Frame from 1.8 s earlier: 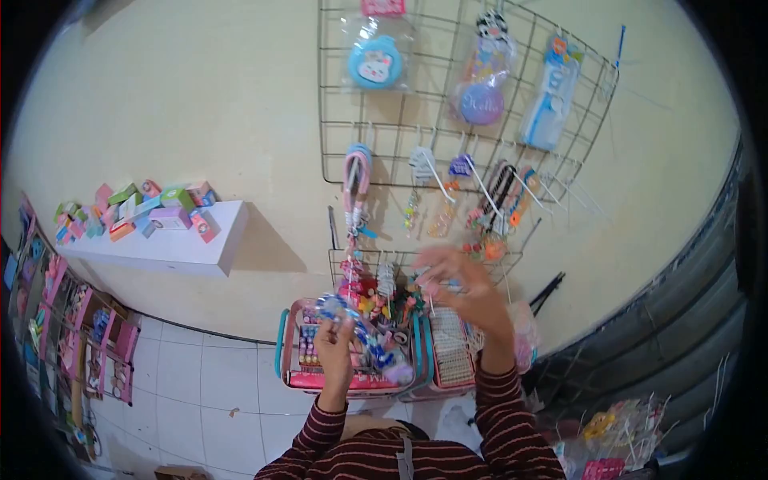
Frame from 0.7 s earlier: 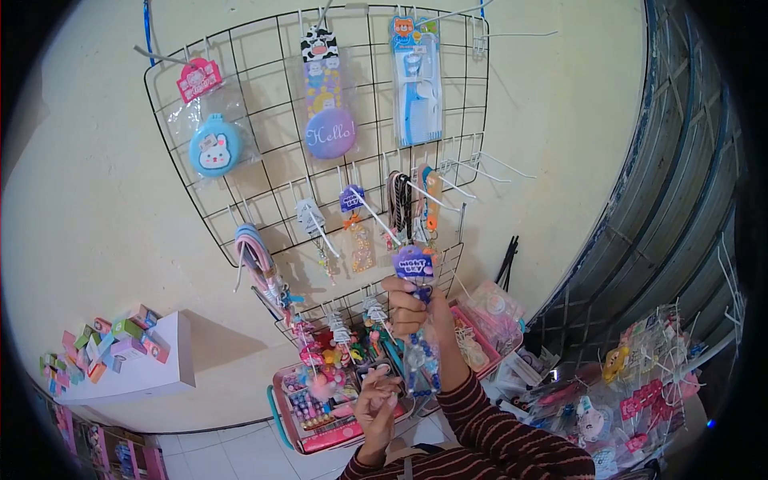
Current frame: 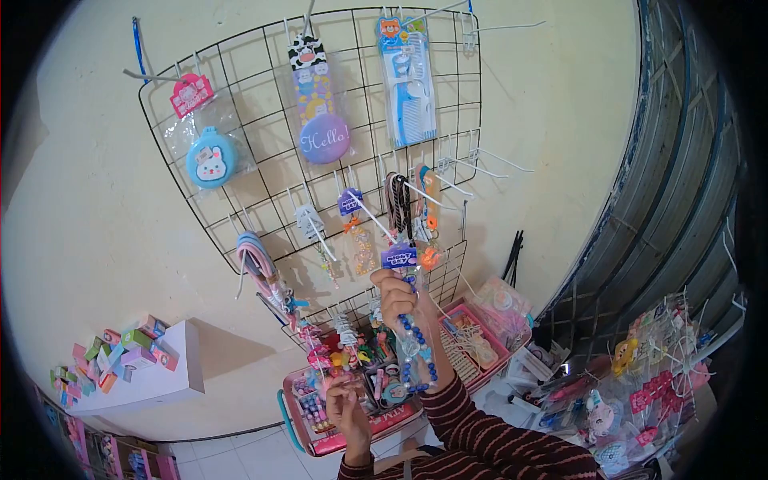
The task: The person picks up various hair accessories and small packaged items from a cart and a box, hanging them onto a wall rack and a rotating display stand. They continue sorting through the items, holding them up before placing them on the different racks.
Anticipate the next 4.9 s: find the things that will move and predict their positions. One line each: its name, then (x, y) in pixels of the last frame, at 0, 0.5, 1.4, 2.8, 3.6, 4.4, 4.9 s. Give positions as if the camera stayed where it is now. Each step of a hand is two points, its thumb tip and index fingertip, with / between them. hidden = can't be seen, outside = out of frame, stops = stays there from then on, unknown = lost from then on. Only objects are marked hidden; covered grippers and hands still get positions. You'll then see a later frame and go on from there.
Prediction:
blue bead strap pack with purple header: (409, 322) (407, 323) (363, 230) hidden hidden hidden hidden
left hand: (353, 394)/(346, 390) (384, 349)/(357, 307) (416, 283)/(365, 233) unknown
right hand: (401, 272)/(402, 277) (399, 274)/(403, 279) (373, 216)/(369, 221) unknown

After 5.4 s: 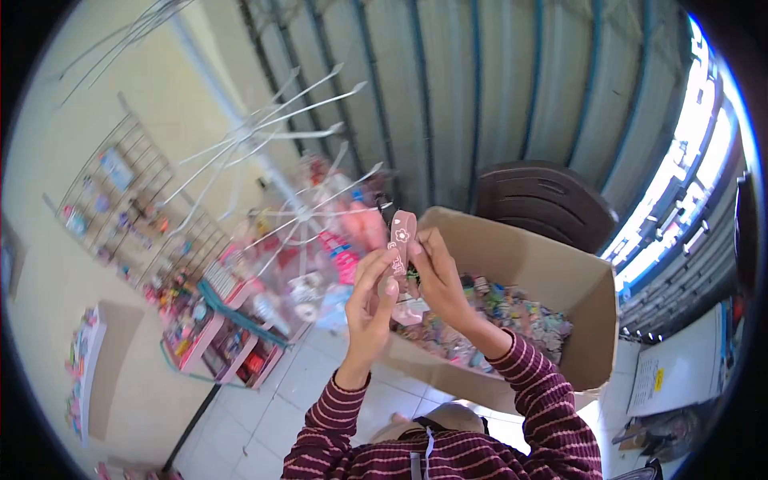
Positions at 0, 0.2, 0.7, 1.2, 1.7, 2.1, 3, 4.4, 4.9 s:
black cord strap with green charm: (412, 275) (242, 295) (163, 357) (137, 295) (141, 231) (133, 213) (138, 212) (138, 212) hidden
pink flower strap keychain: (402, 250) (276, 304) (162, 359) (137, 338) (142, 300) (135, 268) (154, 250) (151, 202) hidden
left hand: (395, 283)/(391, 253) (273, 347)/(262, 325) (171, 370)/(160, 364) (142, 345)/(142, 342) (146, 309)/(148, 305) (137, 271)/(137, 270) (152, 253)/(148, 252) (152, 263)/(151, 262) (210, 277)/(214, 275)
right hand: (415, 249)/(415, 247) (270, 318)/(272, 311) (172, 356)/(173, 356) (146, 293)/(145, 297) (148, 234)/(150, 237) (138, 214)/(140, 217) (155, 263)/(155, 252) (169, 223)/(173, 214) (234, 330)/(242, 327)

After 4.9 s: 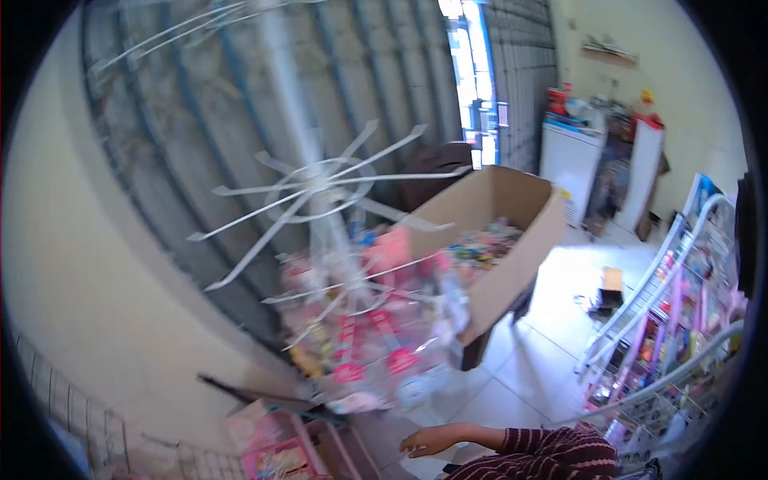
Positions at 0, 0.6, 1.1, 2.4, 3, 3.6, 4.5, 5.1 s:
pink flower strap keychain: hidden hidden hidden (480, 222) (474, 147) (597, 264) outside hidden
bead charm on white card: hidden hidden hidden hidden (475, 148) (516, 179) outside hidden
left hand: (336, 446)/(333, 443) (511, 310)/(507, 312) (476, 190)/(481, 189) (486, 220)/(482, 223) (484, 151)/(477, 147) (599, 268)/(610, 264) outside unknown
right hand: (411, 457)/(405, 451) (563, 326)/(557, 322) (548, 205)/(544, 205) (497, 224)/(496, 225) (477, 148)/(476, 150) (517, 178)/(511, 178) outside unknown

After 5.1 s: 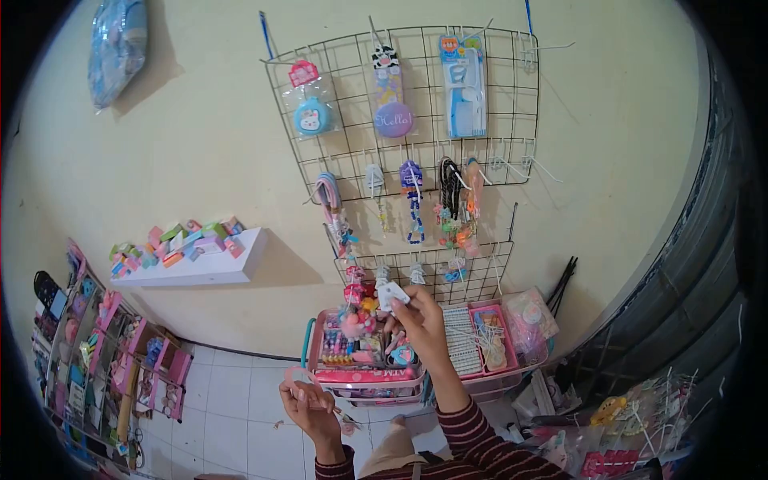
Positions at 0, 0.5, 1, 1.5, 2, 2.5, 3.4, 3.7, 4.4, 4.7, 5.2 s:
pink flower strap keychain: (308, 392) (313, 280) (340, 242) (420, 266) (491, 203) (488, 205) hidden hidden hidden hidden hidden
bead charm on white card: (391, 296) (380, 210) (378, 182) stops
left hand: (300, 390)/(297, 390) (306, 285)/(305, 286) (331, 245)/(332, 241) (412, 264)/(414, 254) (412, 294)/(413, 281) (410, 322)/(417, 319) unknown
right hand: (395, 302)/(396, 301) (379, 208)/(381, 209) (378, 188)/(384, 183) (407, 284)/(416, 267) (487, 218)/(493, 211) (478, 241)/(506, 229) unknown

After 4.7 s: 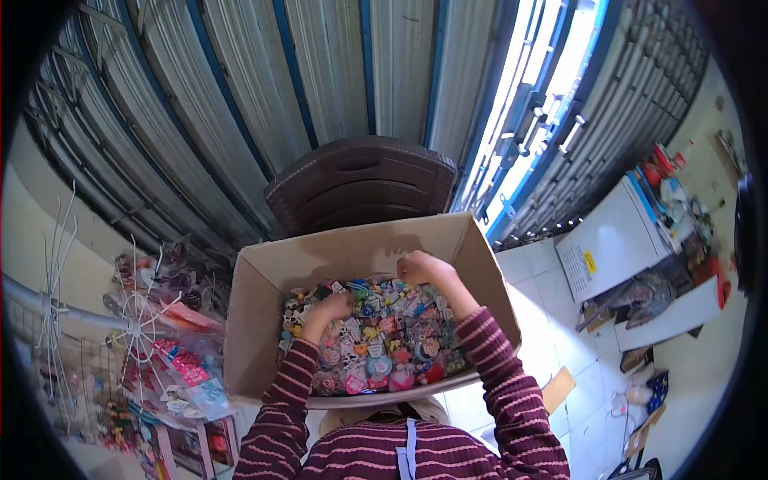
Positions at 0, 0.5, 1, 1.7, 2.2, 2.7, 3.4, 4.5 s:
light blue cord lanyard: hidden (360, 290) (365, 288) (239, 326) outside hidden hidden hidden
blue figure keychain with white tag: hidden hidden hidden (230, 393) outside outside outside (102, 452)
left hand: (349, 310)/(349, 301) (370, 315)/(362, 303) (363, 316)/(357, 305) (236, 403)/(223, 385) outside outside unknown
right hand: (399, 278)/(398, 270) (378, 298)/(379, 294) (372, 294)/(377, 292) (265, 292)/(257, 294) unknown

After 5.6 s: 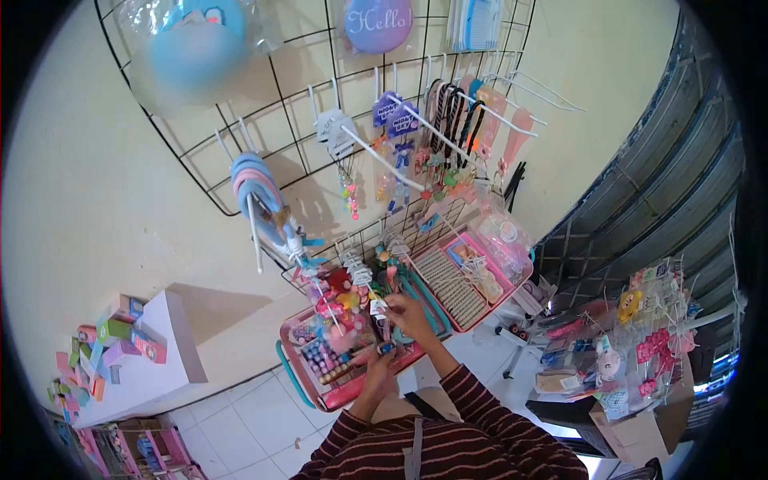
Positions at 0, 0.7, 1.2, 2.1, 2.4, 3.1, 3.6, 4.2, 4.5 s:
left hand: (393, 351)/(392, 342) (397, 352)/(395, 343) (405, 365)/(390, 348) (580, 452)/(581, 443) (625, 454)/(627, 448) (684, 424)/(686, 418) (658, 415)/(655, 410) (648, 405)/(643, 403) (658, 401)/(651, 400)
right hand: (384, 307)/(385, 301) (387, 316)/(387, 313) (384, 291)/(396, 275) (593, 469)/(593, 467) outside unknown

